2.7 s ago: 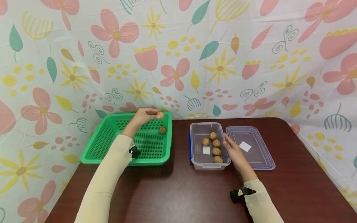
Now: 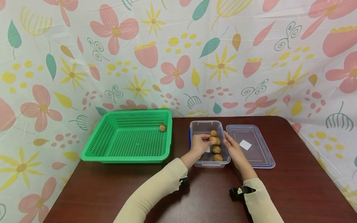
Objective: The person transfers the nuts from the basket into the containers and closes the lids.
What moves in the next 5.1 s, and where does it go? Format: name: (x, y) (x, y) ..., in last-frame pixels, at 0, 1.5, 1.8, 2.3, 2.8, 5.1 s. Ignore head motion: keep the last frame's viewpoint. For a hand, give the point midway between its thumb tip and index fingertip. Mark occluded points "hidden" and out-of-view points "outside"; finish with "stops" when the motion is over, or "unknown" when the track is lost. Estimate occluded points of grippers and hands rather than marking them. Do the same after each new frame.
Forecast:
left hand: (218, 139) (217, 134) (217, 127) (206, 111) (183, 98) unknown

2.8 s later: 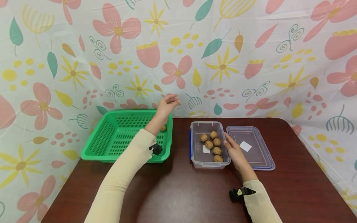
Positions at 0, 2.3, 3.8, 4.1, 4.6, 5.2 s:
brown walnut: (163, 128) hidden (166, 114) (173, 112) (189, 112) (207, 131)

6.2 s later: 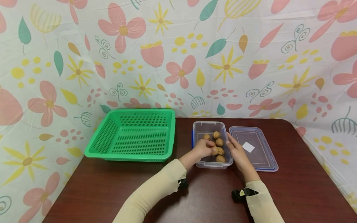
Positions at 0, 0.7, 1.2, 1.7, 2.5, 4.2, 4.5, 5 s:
brown walnut: (214, 151) (212, 158) stops
clear plastic lid with blue rim: (253, 148) (253, 148) (253, 148) (253, 148) (253, 148) (254, 148) (255, 146) (256, 140)
left hand: (221, 148) (221, 148) (223, 144) (231, 143) (257, 152) (251, 156) (253, 155) (254, 149)

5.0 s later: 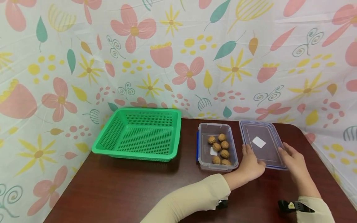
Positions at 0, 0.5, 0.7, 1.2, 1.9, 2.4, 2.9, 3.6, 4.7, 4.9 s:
clear plastic lid with blue rim: (262, 144) (250, 135) (243, 133) (229, 131) (220, 131) (221, 128) (222, 120) (220, 119) (220, 135) (219, 136)
left hand: (260, 153) (247, 143) (239, 141) (223, 137) (211, 134) (210, 131) (211, 124) (205, 120) (206, 128) (207, 128)
right hand: (288, 145) (273, 136) (265, 134) (250, 133) (242, 131) (246, 127) (249, 119) (249, 118) (242, 128) (240, 129)

